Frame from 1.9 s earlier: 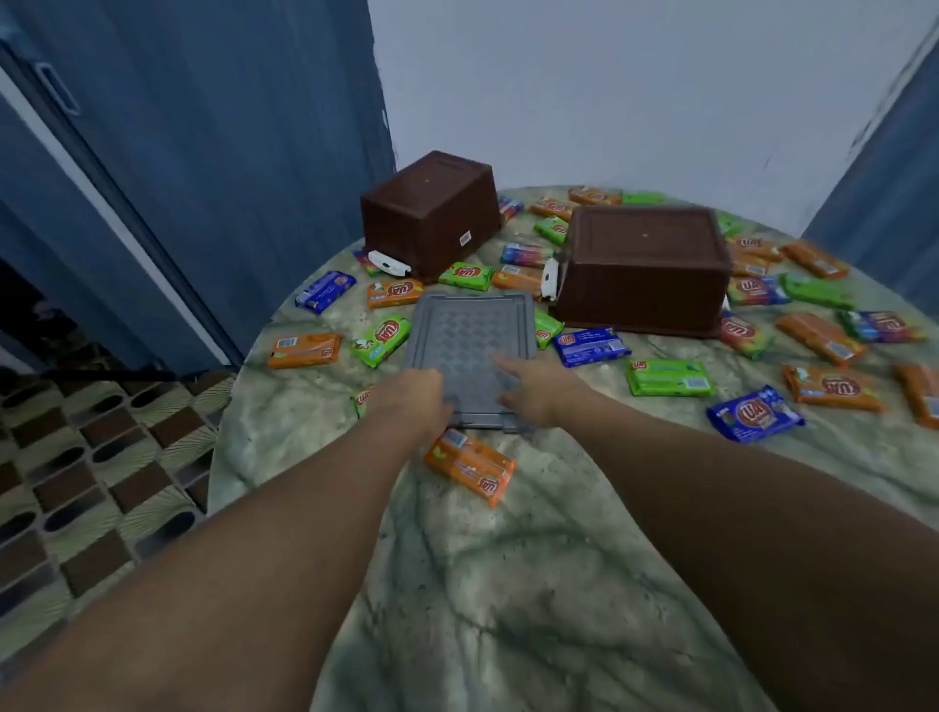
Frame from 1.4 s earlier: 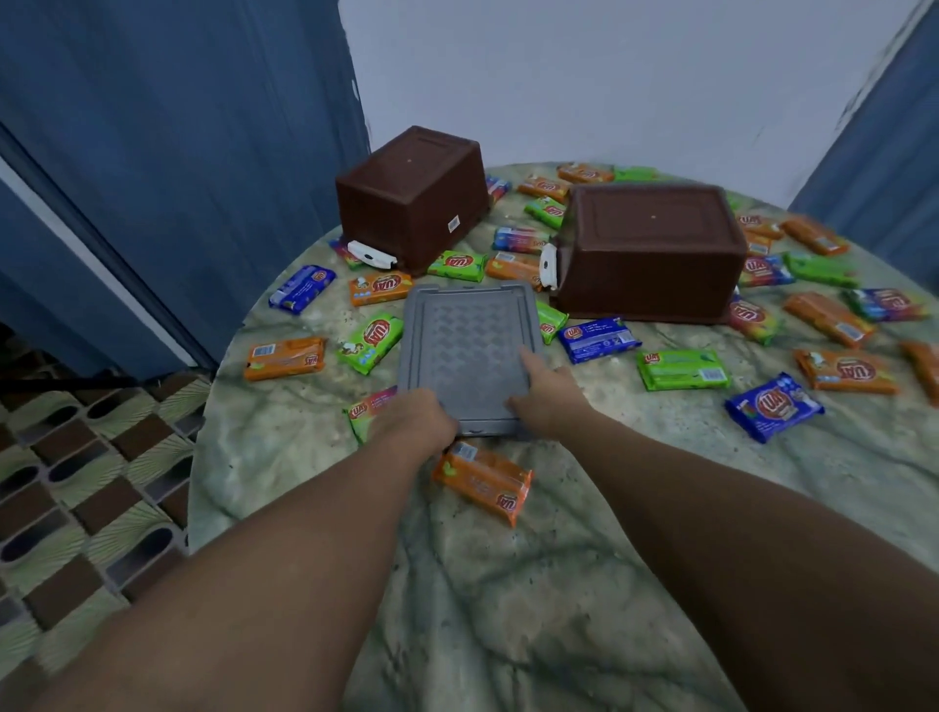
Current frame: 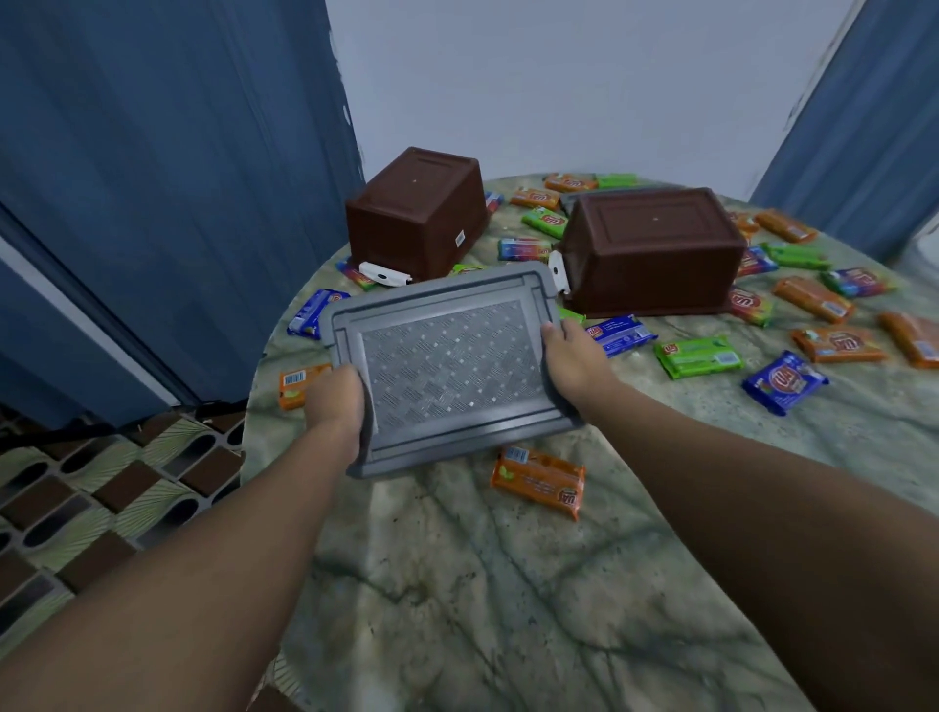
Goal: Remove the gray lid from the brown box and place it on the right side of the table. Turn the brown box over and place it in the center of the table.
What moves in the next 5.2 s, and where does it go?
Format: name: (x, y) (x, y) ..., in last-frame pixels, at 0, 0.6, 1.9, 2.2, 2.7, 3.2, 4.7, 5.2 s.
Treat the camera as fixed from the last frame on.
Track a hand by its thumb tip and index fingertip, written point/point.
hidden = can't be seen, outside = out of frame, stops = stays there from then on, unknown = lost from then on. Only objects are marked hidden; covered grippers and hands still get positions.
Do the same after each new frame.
gray plastic lid: (452, 367) (483, 395) (635, 486) (665, 494) (764, 484) (797, 491) (896, 471) (896, 471)
left hand: (345, 369)/(350, 377) (381, 380)/(370, 376) (623, 508)/(587, 504) (661, 514)/(636, 521) (796, 496)/(793, 528) (841, 498)/(826, 526) (612, 410)/(594, 394) (486, 392)/(477, 375)
right hand: (550, 320)/(546, 336) (596, 370)/(580, 374) (797, 436)/(774, 439) (841, 439)/(809, 438) outside/(932, 429) outside (667, 399)/(656, 372) (548, 383)/(550, 361)

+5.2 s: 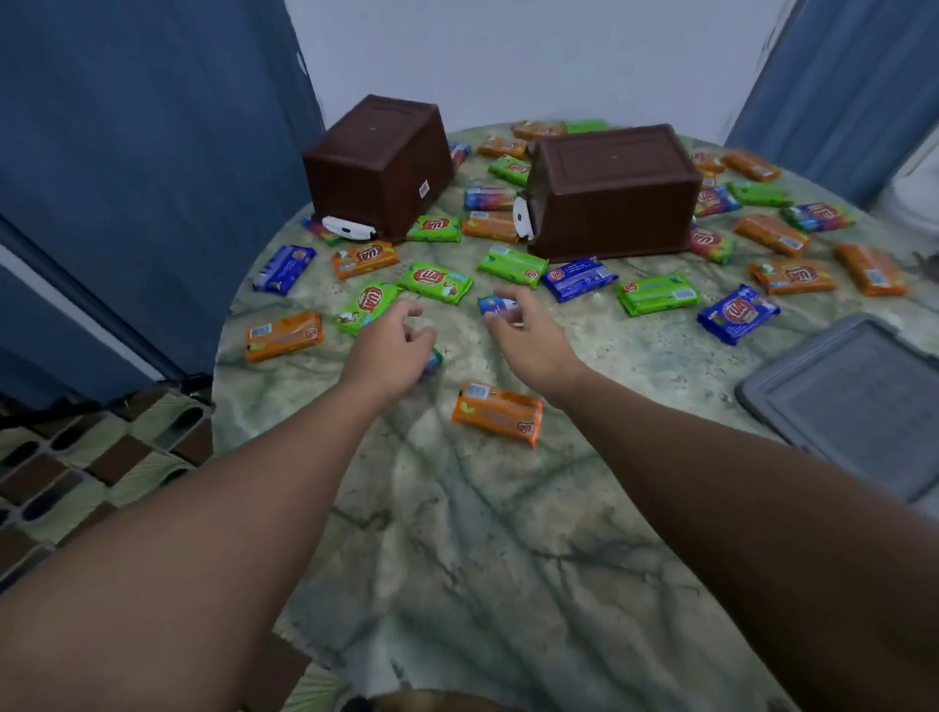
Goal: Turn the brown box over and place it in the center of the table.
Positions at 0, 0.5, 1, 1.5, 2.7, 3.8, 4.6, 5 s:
brown plastic box with white latches: (379, 167) (379, 167) (379, 167) (379, 167) (362, 145) (357, 157) (353, 258) (377, 308)
left hand: (429, 322)/(423, 308) (381, 286)/(377, 273) (339, 261)/(339, 255) (325, 228)/(331, 231) (344, 191)/(345, 194) (269, 176)/(280, 152) (234, 193)/(247, 193) (249, 254)/(250, 262)
right hand: (489, 312)/(494, 292) (437, 283)/(447, 267) (387, 253)/(404, 241) (366, 219)/(377, 207) (356, 147)/(387, 147) (482, 135)/(433, 149) (453, 203)/(431, 226) (503, 246)/(484, 268)

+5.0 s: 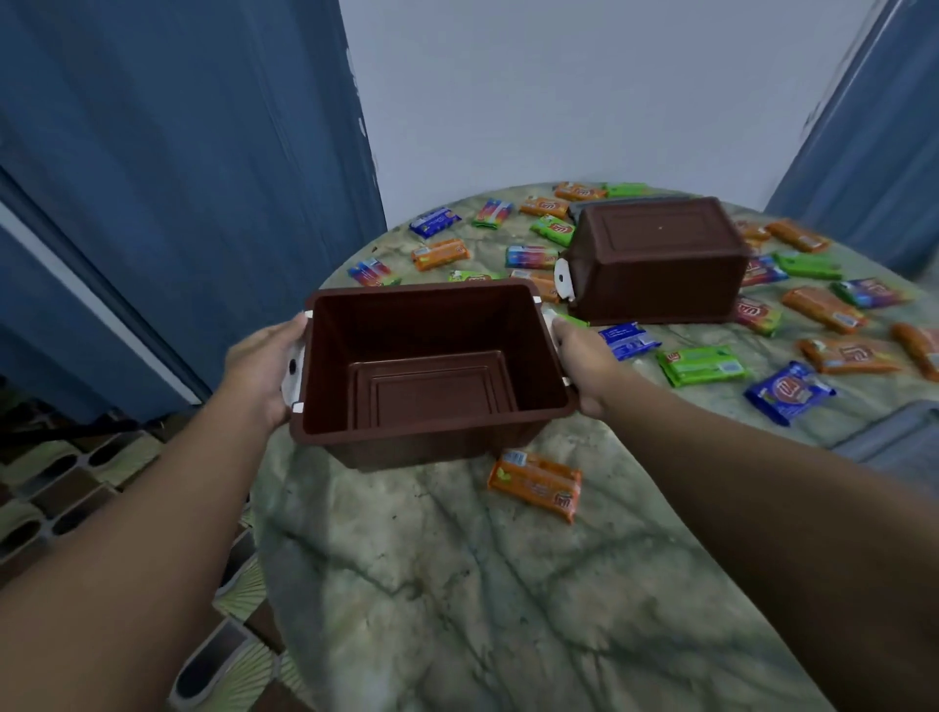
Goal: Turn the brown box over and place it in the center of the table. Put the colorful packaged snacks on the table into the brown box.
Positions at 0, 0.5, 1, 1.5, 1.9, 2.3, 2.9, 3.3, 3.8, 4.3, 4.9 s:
brown plastic box with white latches: (430, 374) (486, 430) (572, 511) (646, 588) (660, 607) (656, 615) stops
rainbow snack packet: (443, 423) (443, 423) (443, 423) (443, 423) (443, 423) (443, 423) (443, 423) (456, 414) (457, 442) (440, 409) (518, 397)
orange snack packet: (536, 483) (536, 483) (536, 483) (536, 483) (536, 483) (536, 483) (536, 483) (531, 473) (510, 473) (505, 425) (560, 389)
left hand: (313, 321)/(311, 327) (375, 379)/(364, 368) (446, 448)/(430, 451) (476, 539)/(490, 541) (524, 533)/(496, 534) (507, 443)/(506, 451) (466, 450)/(457, 434) (459, 445)/(439, 409) (476, 475)/(432, 436) (452, 433)/(432, 419) (559, 423)/(498, 391)
right hand: (560, 320)/(542, 343) (617, 363)/(599, 386) (651, 412)/(631, 412) (710, 460)/(702, 469) (716, 448)/(703, 460) (622, 420)/(616, 419) (542, 458)/(541, 430) (523, 469)/(523, 430) (523, 503)/(519, 443) (505, 460)/(524, 404) (551, 430)/(579, 364)

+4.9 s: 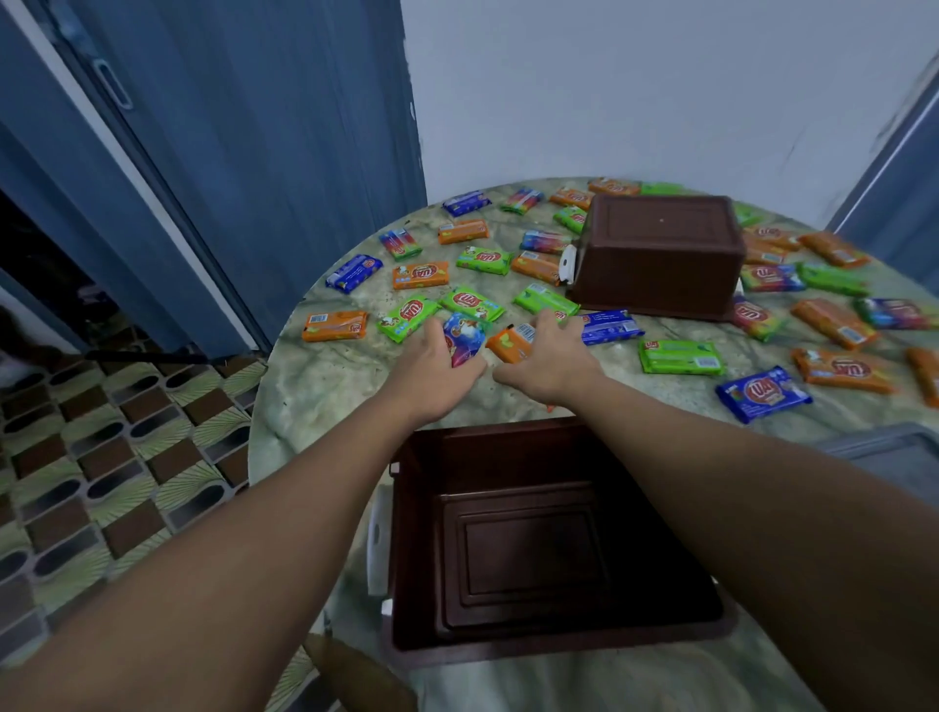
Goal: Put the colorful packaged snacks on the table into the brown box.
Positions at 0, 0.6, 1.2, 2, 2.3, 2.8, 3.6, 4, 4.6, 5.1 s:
brown plastic box with white latches: (543, 540) (543, 540) (543, 540) (543, 540) (549, 530) (496, 497) (406, 419) (396, 407) stops
rainbow snack packet: (464, 338) (511, 418) (511, 500) (379, 406) stops
orange snack packet: (512, 344) (553, 393) (556, 502) (445, 399) stops
left hand: (487, 360)/(452, 333) (527, 465)/(494, 395) (509, 554)/(510, 482) (475, 450)/(458, 430) (434, 447)/(408, 445) (385, 427)/(371, 422) (317, 369)/(306, 358) (317, 357)/(306, 343) (398, 293)/(395, 301) (417, 306)/(404, 298)
right hand: (492, 373)/(537, 325) (531, 448)/(572, 374) (593, 535)/(554, 474) (592, 435)/(625, 382) (637, 440)/(644, 421) (586, 415)/(590, 397) (494, 359)/(497, 341) (485, 351)/(490, 330) (478, 290)/(488, 312) (492, 298)/(502, 310)

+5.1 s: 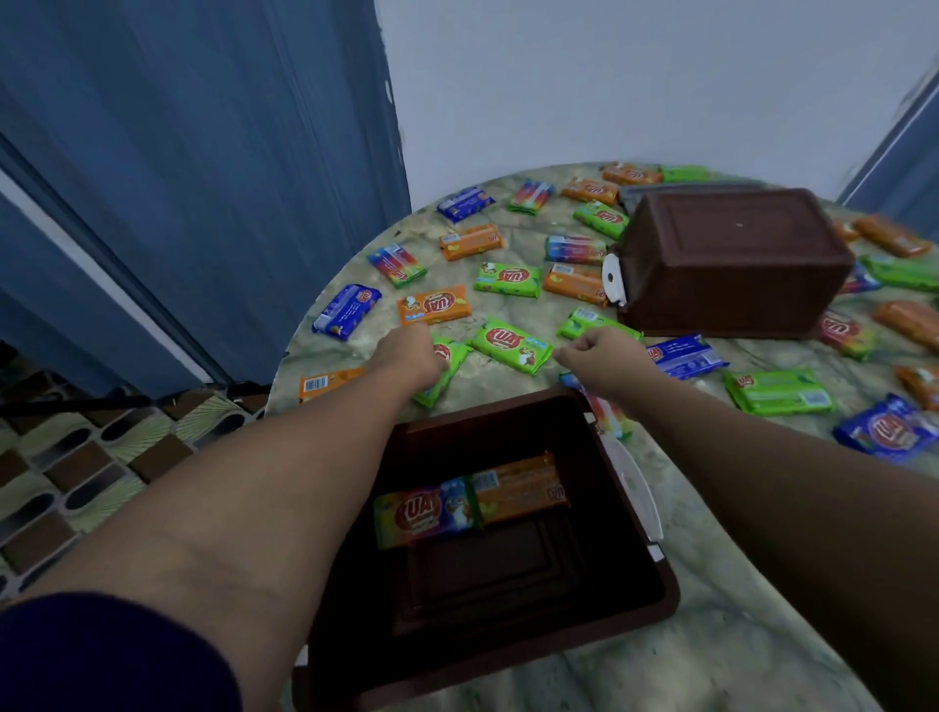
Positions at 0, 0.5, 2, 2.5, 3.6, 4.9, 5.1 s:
brown plastic box with white latches: (491, 546) (491, 546) (491, 546) (491, 546) (491, 546) (454, 483) (453, 471)
green snack packet: (443, 370) (446, 359) (484, 340) (443, 458) (455, 553) (412, 512) (412, 512)
rainbow snack packet: (602, 411) (605, 419) (544, 341) (501, 438) (504, 539) (505, 492) (505, 492)
left hand: (446, 360)/(426, 350) (444, 382)/(426, 353) (506, 373)/(456, 327) (469, 516)/(416, 462) (445, 561)/(457, 526) (320, 465)/(299, 413) (323, 454)/(301, 401)
right hand: (554, 350)/(567, 363) (543, 365)/(560, 371) (512, 386)/(563, 309) (501, 503)/(504, 391) (523, 550)/(505, 519) (552, 414)/(552, 363) (551, 407)/(553, 352)

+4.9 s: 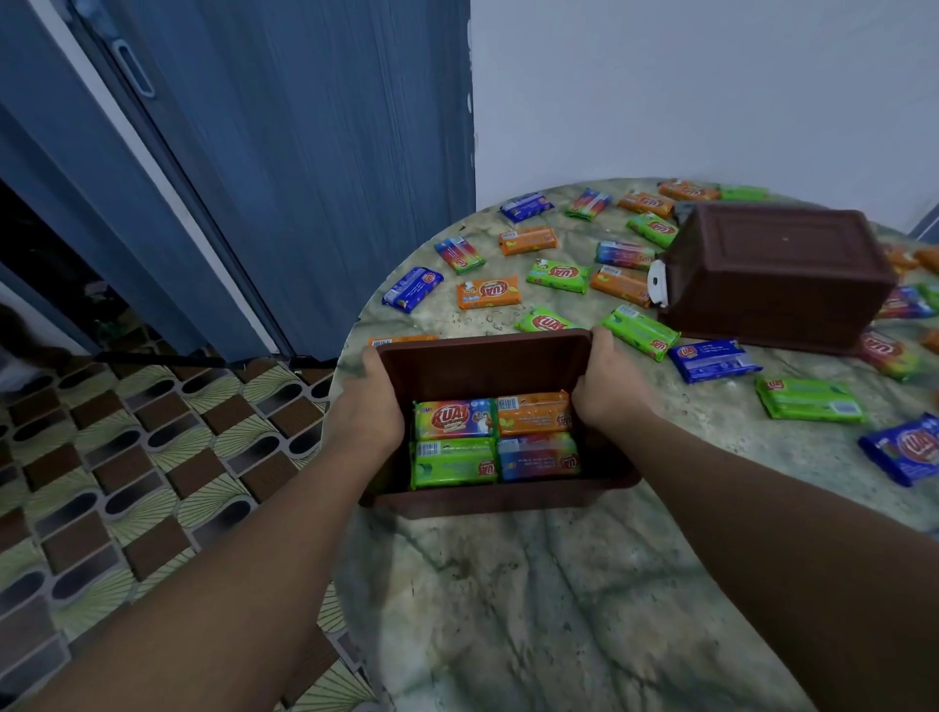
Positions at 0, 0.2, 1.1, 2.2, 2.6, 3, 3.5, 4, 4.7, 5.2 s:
orange snack packet: (403, 339) (403, 339) (403, 339) (444, 294) (461, 296) (454, 286) (469, 274) (482, 349) (468, 405) (475, 402)
green snack packet: (546, 321) (546, 321) (546, 321) (547, 333) (538, 331) (527, 291) (526, 271) (525, 349) (518, 403) (517, 402)
left hand: (384, 399)/(373, 354) (388, 390)/(375, 346) (403, 325)/(407, 315) (454, 308)/(449, 297) (464, 310)/(457, 293) (461, 307)/(448, 284) (488, 300)/(467, 260) (493, 378)/(481, 319) (444, 415)/(461, 397) (456, 411)/(478, 403)
right hand: (586, 381)/(591, 338) (586, 376)/(594, 329) (508, 291)/(512, 297) (518, 331)/(539, 296) (541, 328)/(549, 323) (508, 318)/(539, 273) (499, 298)/(541, 248) (519, 390)/(530, 315) (542, 407)/(520, 381) (547, 400)/(513, 387)

